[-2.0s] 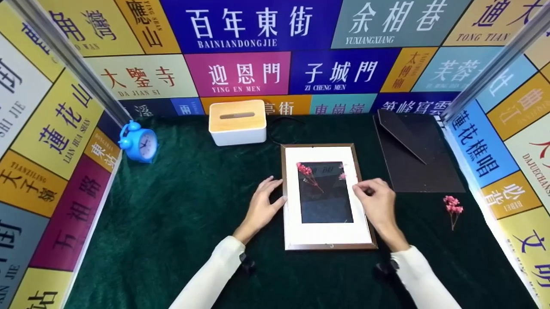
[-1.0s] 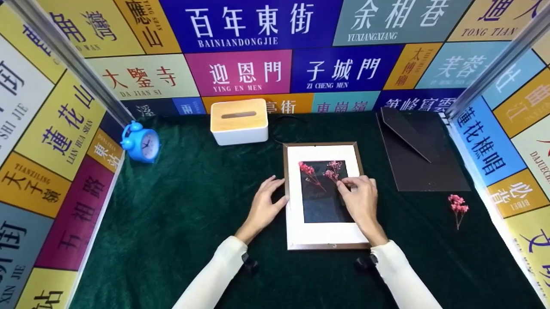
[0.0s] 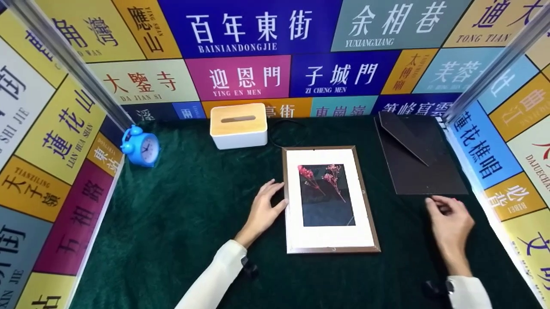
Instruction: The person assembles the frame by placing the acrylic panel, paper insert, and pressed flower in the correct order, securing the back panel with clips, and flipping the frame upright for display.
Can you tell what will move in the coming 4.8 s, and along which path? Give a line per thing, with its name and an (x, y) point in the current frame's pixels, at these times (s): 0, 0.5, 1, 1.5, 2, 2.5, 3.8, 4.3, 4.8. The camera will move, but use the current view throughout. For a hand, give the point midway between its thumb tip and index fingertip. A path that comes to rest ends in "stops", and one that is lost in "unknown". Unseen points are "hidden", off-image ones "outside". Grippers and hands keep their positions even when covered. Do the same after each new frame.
dense bright pink dried flower sprig: (456, 211) (456, 211) (456, 211) (455, 212) (452, 208) (418, 191) (331, 198) (317, 200) (318, 199)
right hand: (435, 194) (466, 202) (470, 211) (462, 218) (457, 215) (425, 201) (342, 208) (328, 208) (346, 197)

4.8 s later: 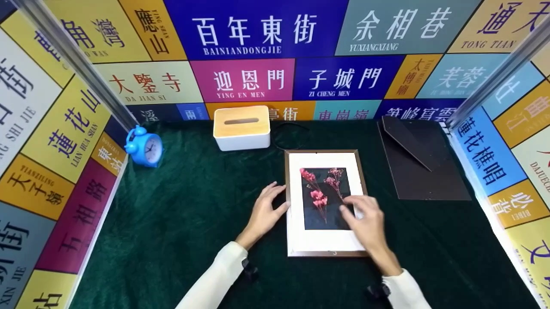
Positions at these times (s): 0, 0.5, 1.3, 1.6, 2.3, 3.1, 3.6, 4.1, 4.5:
right hand: (348, 201) (399, 188) (453, 192) (463, 193) (469, 195) (462, 197) unknown

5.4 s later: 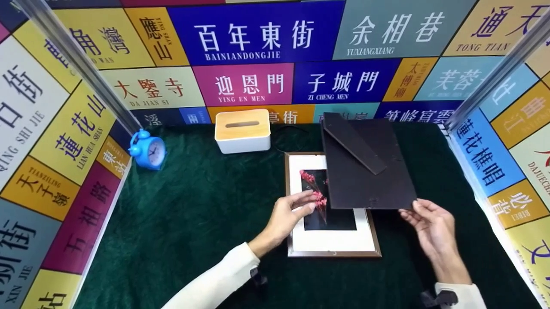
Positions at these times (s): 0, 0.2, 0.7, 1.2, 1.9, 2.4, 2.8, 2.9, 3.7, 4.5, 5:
black frame back panel with stand: (366, 163) (356, 164) (340, 167) (338, 168) (340, 177) (341, 186) (331, 203) (330, 205) (320, 226) (314, 234) (318, 215)
left hand: (319, 194) (318, 193) (319, 198) (318, 205) (303, 196) (264, 171) (265, 166) (267, 165) (289, 176) (299, 195) (299, 182)
right hand: (418, 198) (407, 200) (390, 203) (376, 207) (375, 206) (387, 203) (387, 204) (386, 204) (373, 207) (365, 207) (382, 193)

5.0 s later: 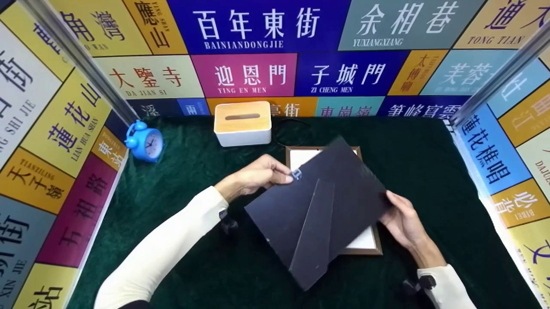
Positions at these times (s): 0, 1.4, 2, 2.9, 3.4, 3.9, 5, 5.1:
black frame back panel with stand: (320, 211) (336, 193) (335, 196) (333, 197) stops
left hand: (300, 178) (304, 190) (302, 189) (300, 189) (299, 189) (297, 190) stops
right hand: (386, 191) (375, 189) (370, 186) stops

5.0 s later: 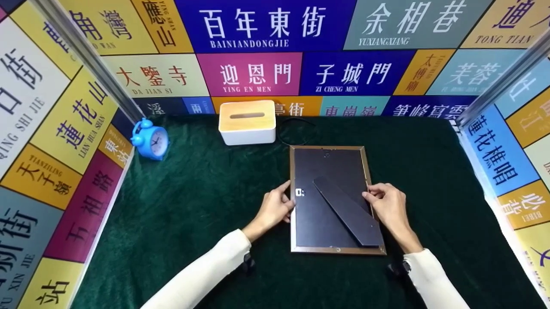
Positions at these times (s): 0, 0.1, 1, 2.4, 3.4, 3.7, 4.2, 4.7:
left hand: (298, 186) (298, 187) (309, 185) (312, 187) stops
right hand: (370, 187) (370, 187) (373, 189) (341, 239) stops

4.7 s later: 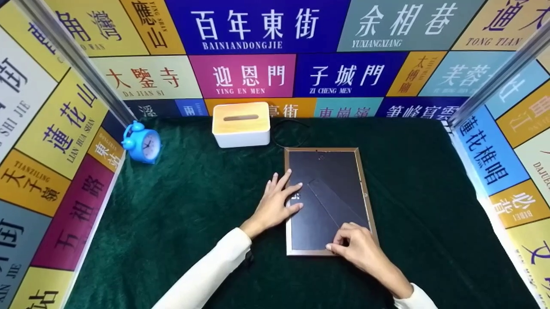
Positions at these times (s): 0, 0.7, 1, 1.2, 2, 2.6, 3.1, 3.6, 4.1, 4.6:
right hand: (336, 244) (370, 211) (373, 211) (372, 212) (373, 206) (371, 176) (366, 173) stops

